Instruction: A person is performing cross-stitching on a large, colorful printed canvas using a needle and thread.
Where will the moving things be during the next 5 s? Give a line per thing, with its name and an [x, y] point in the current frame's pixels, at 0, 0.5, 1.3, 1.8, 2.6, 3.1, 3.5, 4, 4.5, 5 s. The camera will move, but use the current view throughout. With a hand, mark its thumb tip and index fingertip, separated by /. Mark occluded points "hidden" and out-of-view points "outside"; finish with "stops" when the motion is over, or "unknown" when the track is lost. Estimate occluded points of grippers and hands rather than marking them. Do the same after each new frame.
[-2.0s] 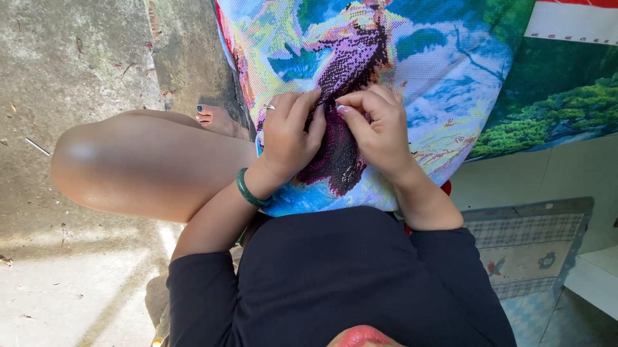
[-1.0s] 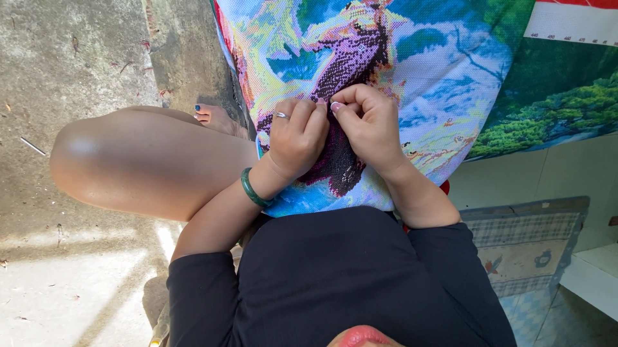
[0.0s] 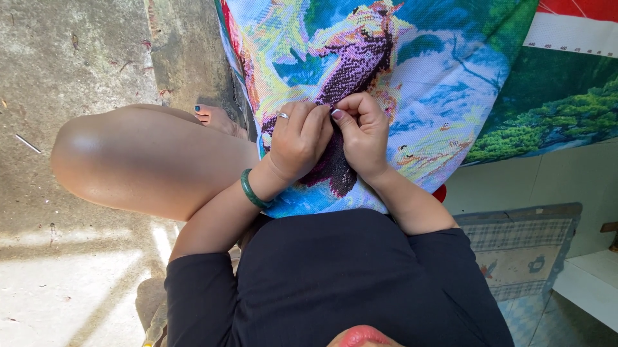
colorful printed cross-stitch canvas: [413, 88] [411, 87] [417, 83] [418, 85] [426, 87] [427, 85] [421, 86] stops
needle with magenta thread: [331, 110] [329, 107] [432, 173] [347, 198] [345, 91] [338, 89] [331, 113] [361, 103] [351, 98] [342, 102]
left hand: [326, 109]/[326, 109] [323, 110]/[326, 108] [329, 103]/[322, 74] [320, 101]/[324, 95] [322, 98]/[327, 93] [327, 104]/[326, 102] [324, 102]/[326, 97] [323, 102]/[326, 97] [320, 100]/[334, 90] [328, 103]/[323, 114]
right hand: [335, 106]/[336, 108] [337, 102]/[348, 96] [431, 175]/[436, 163] [347, 211]/[340, 194] [360, 82]/[348, 86] [341, 99]/[336, 80] [338, 110]/[335, 112] [375, 100]/[362, 102] [355, 132]/[357, 98] [352, 102]/[345, 99]

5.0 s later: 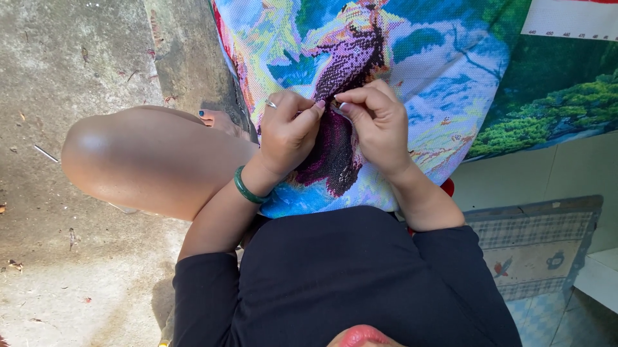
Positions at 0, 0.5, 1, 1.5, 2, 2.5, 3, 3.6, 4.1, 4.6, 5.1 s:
needle with magenta thread: [334, 101] [326, 103] [324, 101] [324, 101] [326, 103] [326, 102] [321, 105] [451, 65] [329, 104] [325, 99] [323, 98]
left hand: [321, 103]/[317, 113] [320, 104]/[317, 115] [319, 105]/[318, 113] [316, 101]/[318, 101] [315, 103]/[319, 103] [316, 104]/[320, 104] [318, 109]/[315, 109] [317, 103]/[312, 97] stops
right hand: [344, 101]/[338, 98] [331, 106]/[329, 98] [328, 104]/[326, 98] [328, 100]/[328, 97] [328, 103]/[328, 101] [329, 101]/[329, 101] [329, 93]/[334, 61] [468, 62]/[459, 60] [336, 107]/[334, 101] [333, 102]/[328, 97] [330, 100]/[326, 97]

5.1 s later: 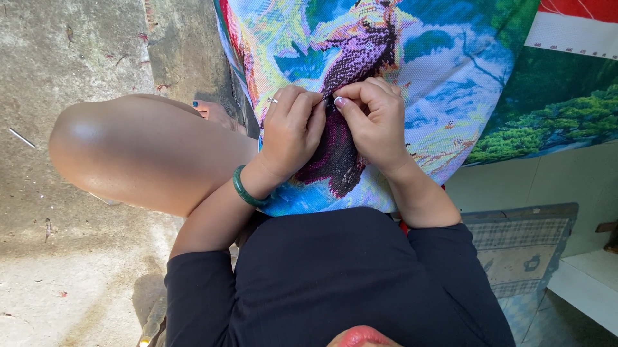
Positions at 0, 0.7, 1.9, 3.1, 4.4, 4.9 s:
needle with magenta thread: [332, 96] [331, 95] [335, 100] [587, 44] [336, 98] [334, 98]
right hand: [339, 99]/[335, 96] [337, 98]/[335, 98] [338, 94]/[340, 97] [583, 51]/[569, 43] [344, 103]/[338, 98] [341, 103]/[336, 97]

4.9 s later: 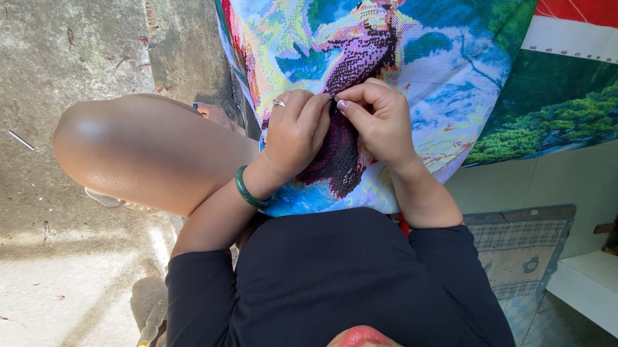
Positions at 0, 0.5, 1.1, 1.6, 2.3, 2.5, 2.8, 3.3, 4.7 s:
needle with magenta thread: [334, 100] [335, 100] [332, 100] [440, 117] [334, 101] [332, 101] [332, 100] [331, 100] [320, 98]
right hand: [342, 105]/[337, 100] [342, 99]/[338, 97] [336, 98]/[338, 97] [461, 105]/[447, 112] [340, 106]/[337, 98] [340, 105]/[336, 97] [341, 103]/[335, 98] [338, 105]/[334, 100] [324, 87]/[323, 87]

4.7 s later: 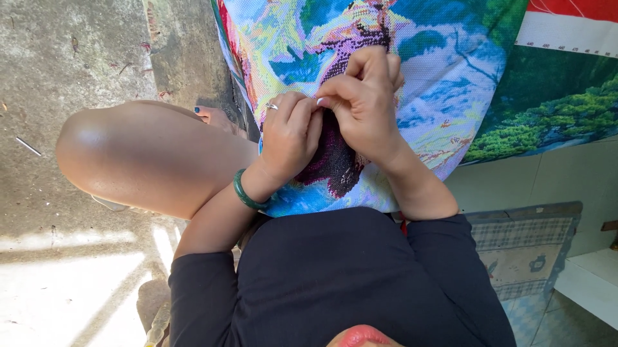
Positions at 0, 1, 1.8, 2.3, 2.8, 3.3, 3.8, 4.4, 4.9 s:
needle with magenta thread: [316, 99] [340, 103] [328, 102] [327, 101] [323, 101] [497, 139] [332, 101] [327, 102] [326, 102]
left hand: [318, 104]/[317, 104] [312, 107]/[312, 86] [317, 107]/[322, 105] [315, 105]/[320, 102] [316, 106]/[321, 101] [313, 102]/[330, 85] [314, 104]/[316, 95] [314, 106]/[319, 105] [315, 107]/[319, 106]
right hand: [319, 89]/[318, 88] [352, 97]/[345, 100] [335, 103]/[330, 98] [333, 103]/[329, 100] [324, 93]/[334, 72] [481, 130]/[505, 126] [338, 106]/[336, 99] [333, 106]/[330, 101] [334, 105]/[329, 101]

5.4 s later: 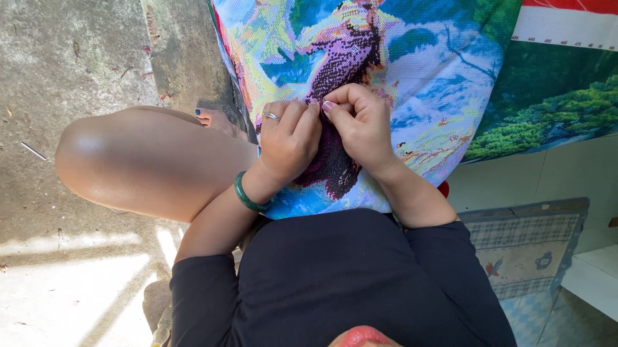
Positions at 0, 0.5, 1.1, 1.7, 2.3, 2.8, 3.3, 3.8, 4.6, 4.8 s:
needle with magenta thread: [323, 102] [322, 105] [323, 103] [325, 100] [322, 101] [324, 103] [324, 104] [310, 102] [353, 106] [330, 99]
left hand: [314, 108]/[317, 109] [313, 108]/[315, 109] [316, 110]/[314, 115] [316, 105]/[301, 87] [311, 106]/[309, 106] [312, 104]/[310, 113] [312, 104]/[312, 112] [309, 105]/[307, 117] [309, 108]/[306, 96] [309, 104]/[307, 94]
right hand: [329, 103]/[322, 103] [327, 106]/[321, 102] [329, 104]/[324, 100] [328, 98]/[327, 96] [327, 101]/[325, 100] [329, 102]/[327, 100] [328, 100]/[328, 101] [314, 91]/[316, 99] [365, 98]/[355, 104] [337, 94]/[334, 95]

